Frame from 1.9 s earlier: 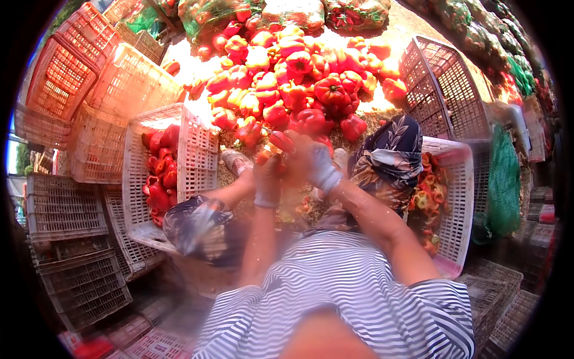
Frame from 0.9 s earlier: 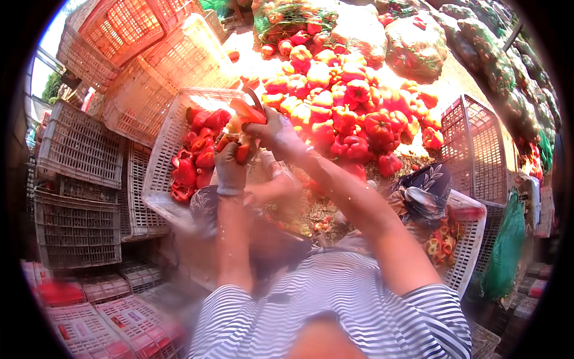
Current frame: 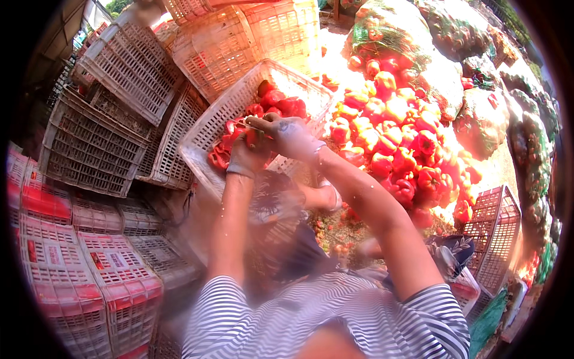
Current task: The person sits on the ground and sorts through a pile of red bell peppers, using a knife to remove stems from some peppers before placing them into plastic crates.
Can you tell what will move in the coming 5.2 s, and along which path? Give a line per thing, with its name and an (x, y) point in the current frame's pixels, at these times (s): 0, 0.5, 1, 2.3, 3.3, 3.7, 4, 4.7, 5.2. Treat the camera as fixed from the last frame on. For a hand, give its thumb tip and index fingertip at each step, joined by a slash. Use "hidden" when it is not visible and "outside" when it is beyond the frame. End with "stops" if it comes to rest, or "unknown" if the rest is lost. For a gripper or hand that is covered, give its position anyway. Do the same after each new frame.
curved knife: (254, 123) (254, 100) (395, 126) (456, 182) (433, 183) (404, 191) (382, 225) (417, 189) (408, 195)
red bell pepper: (255, 136) (247, 140) (231, 145) hidden hidden hidden hidden hidden hidden
large red bell pepper: hidden hidden hidden (385, 218) (382, 220) (376, 188) (376, 188) (385, 193) (367, 195)
left hand: (248, 132)/(256, 124) (253, 144)/(249, 134) (223, 134)/(224, 129) (399, 221)/(386, 204) (394, 213)/(390, 197) (389, 194)/(380, 165) (385, 182)/(381, 163) (385, 187)/(393, 179) (375, 202)/(378, 189)
right hand: (262, 142)/(254, 123) (257, 111)/(253, 117) (394, 130)/(387, 127) (445, 183)/(444, 178) (426, 191)/(428, 187) (398, 204)/(398, 203) (375, 237)/(374, 234) (404, 196)/(416, 177) (398, 200)/(400, 196)

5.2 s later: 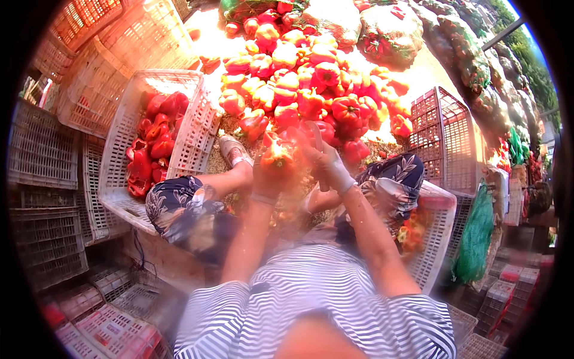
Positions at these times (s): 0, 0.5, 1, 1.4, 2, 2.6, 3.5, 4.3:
curved knife: (317, 138) (284, 149) (286, 164) (334, 137) (305, 143) (416, 116) (345, 140) (316, 149)
large red bell pepper: (283, 153) (288, 158) (292, 156) (216, 117) (141, 138) stops
small red bell pepper: (283, 168) (283, 168) (283, 168) (283, 168) (283, 168) (283, 168) (294, 165) (304, 147)
left hand: (287, 160)/(288, 144) (275, 151)/(295, 147) (280, 147)/(291, 145) (199, 117)/(204, 106) (303, 146)/(304, 148) (170, 107)/(179, 107) (296, 177)/(287, 157) (309, 161)/(293, 142)
right hand: (308, 148)/(311, 142) (288, 175)/(289, 148) (290, 190)/(281, 169) (321, 162)/(315, 149) (297, 163)/(300, 157) (391, 123)/(393, 121) (336, 151)/(340, 141) (315, 159)/(321, 160)

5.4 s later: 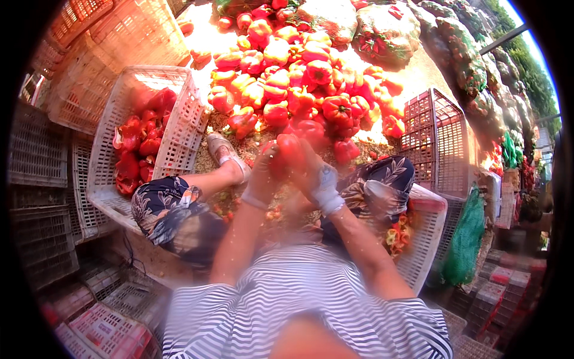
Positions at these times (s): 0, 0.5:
right hand: (287, 170)/(304, 138) (289, 159)/(292, 151)

